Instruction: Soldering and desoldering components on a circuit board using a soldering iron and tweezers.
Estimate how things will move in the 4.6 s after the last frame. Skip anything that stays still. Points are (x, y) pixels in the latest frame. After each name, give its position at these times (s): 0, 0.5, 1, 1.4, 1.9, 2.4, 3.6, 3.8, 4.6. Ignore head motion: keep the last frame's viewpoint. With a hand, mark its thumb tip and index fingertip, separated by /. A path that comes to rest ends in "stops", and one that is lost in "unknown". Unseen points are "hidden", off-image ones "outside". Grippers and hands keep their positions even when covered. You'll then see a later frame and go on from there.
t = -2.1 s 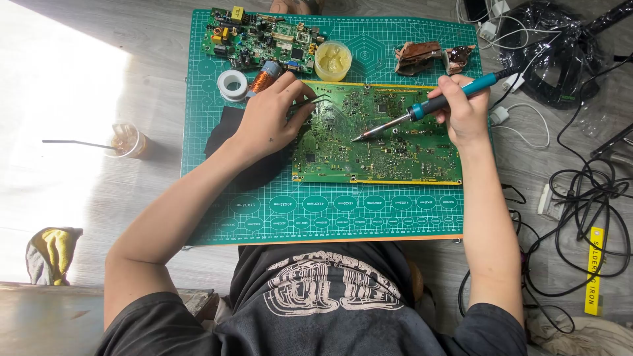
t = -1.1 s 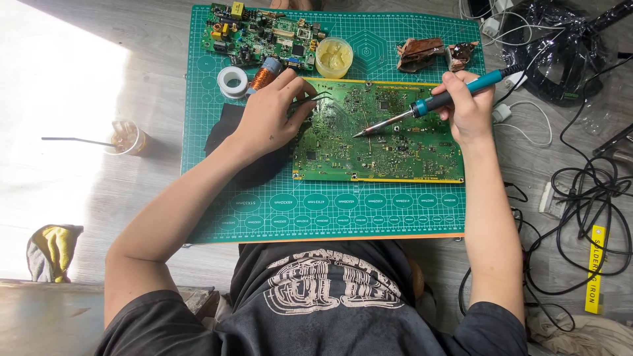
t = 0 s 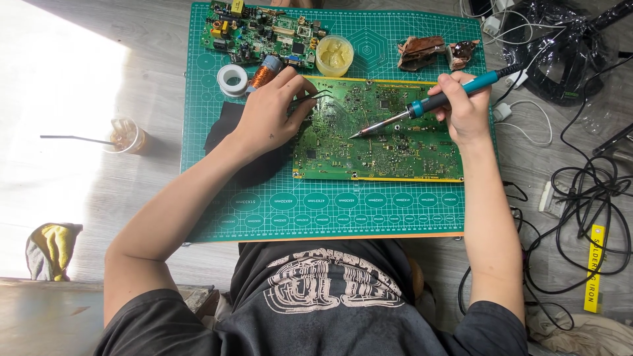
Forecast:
right hand: (444, 73)/(436, 91) (442, 74)/(435, 91) (443, 75)/(435, 91) (462, 69)/(445, 93) (455, 68)/(441, 92) (454, 69)/(440, 91) stops

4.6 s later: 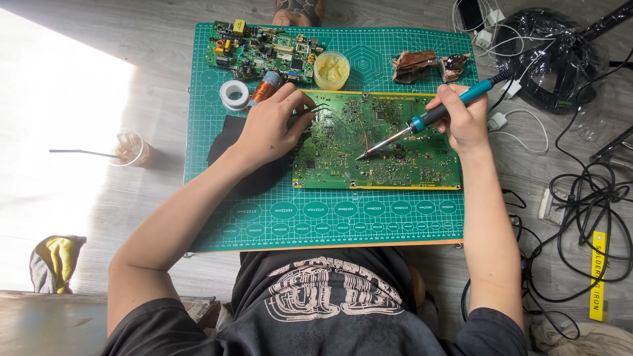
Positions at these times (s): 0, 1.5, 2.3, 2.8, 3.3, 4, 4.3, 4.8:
right hand: (443, 85)/(432, 105) (458, 78)/(445, 103) (455, 78)/(445, 101) (452, 81)/(442, 107) stops

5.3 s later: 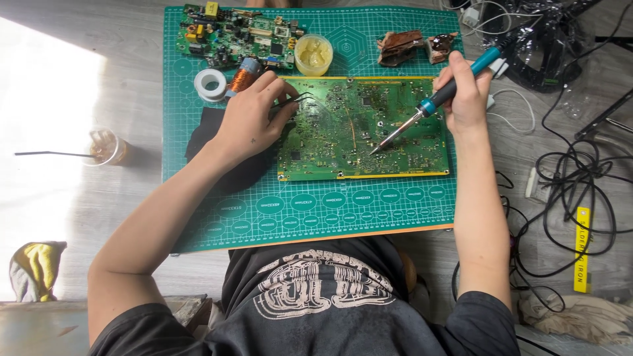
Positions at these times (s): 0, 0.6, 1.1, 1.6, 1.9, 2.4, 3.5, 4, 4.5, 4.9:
teal and black soldering iron: (433, 102) (442, 103) (443, 103) (442, 104) (443, 104) (448, 102) stops
curved metal tweezers: (293, 100) (293, 100) (293, 101) (293, 100) (292, 101) (292, 102) (295, 110) (295, 110) (297, 114) (298, 115)
left hand: (292, 107)/(291, 95) (293, 107)/(292, 96) (293, 107)/(292, 97) (293, 107)/(292, 97) (293, 108)/(292, 97) (293, 109)/(292, 98) (296, 116)/(297, 105) (296, 116)/(297, 106) (299, 122)/(301, 110) (296, 122)/(302, 110)
right hand: (456, 56)/(448, 84) (462, 55)/(454, 85) (464, 54)/(455, 84) (463, 54)/(455, 84) (465, 54)/(456, 86) (471, 53)/(460, 85) stops

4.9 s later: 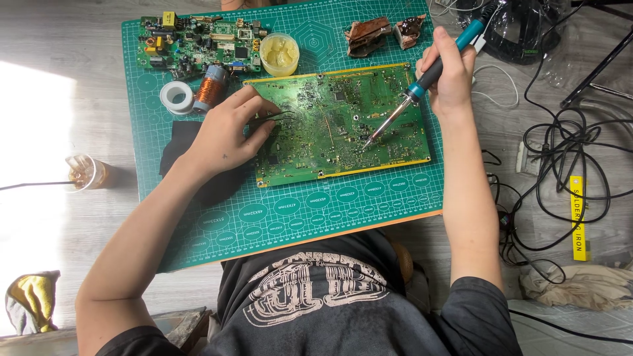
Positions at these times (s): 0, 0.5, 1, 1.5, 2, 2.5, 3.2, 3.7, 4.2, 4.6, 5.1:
left hand: (267, 126)/(272, 113) (269, 126)/(273, 113) (268, 124)/(272, 112) (267, 119)/(270, 106) (268, 119)/(274, 112) (262, 125)/(276, 112) (272, 129)/(277, 113) (230, 102)/(235, 56) (214, 83)/(219, 64) (233, 86)/(217, 65) (195, 81)/(191, 41)
right hand: (440, 34)/(433, 69) (439, 35)/(432, 70) (455, 31)/(442, 68) stops

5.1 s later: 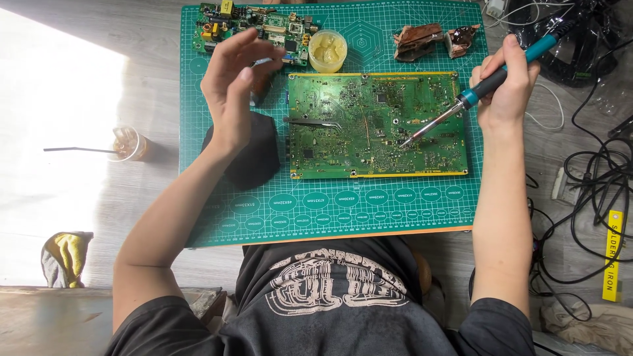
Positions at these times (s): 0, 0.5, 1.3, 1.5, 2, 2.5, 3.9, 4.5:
grey spool of copper wire: (260, 79) (260, 79) (260, 79) (260, 79) (254, 81) (253, 84) (246, 101) (251, 103)
left hand: (252, 71)/(254, 32) (253, 113)/(266, 50) (215, 22)/outside (232, 55)/(248, 29) (247, 107)/(245, 75) (234, 81)/(246, 70) (241, 101)/(240, 10) (259, 106)/(263, 10)

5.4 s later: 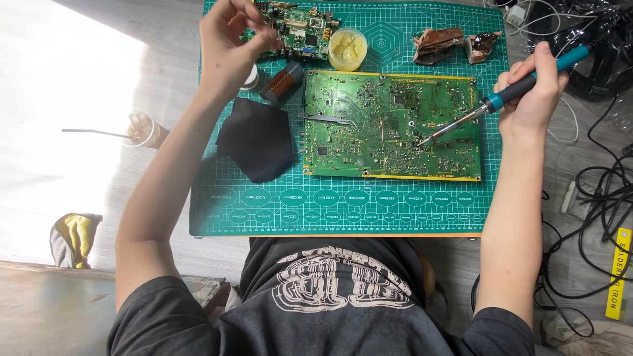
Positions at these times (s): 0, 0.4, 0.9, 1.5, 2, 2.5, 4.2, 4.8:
left hand: (271, 35)/(258, 20) (249, 7)/outside outside/(201, 6) (219, 19)/(230, 18) (254, 66)/(247, 55) (244, 50)/(249, 44) (256, 8)/(265, 1) (305, 71)/(316, 66)

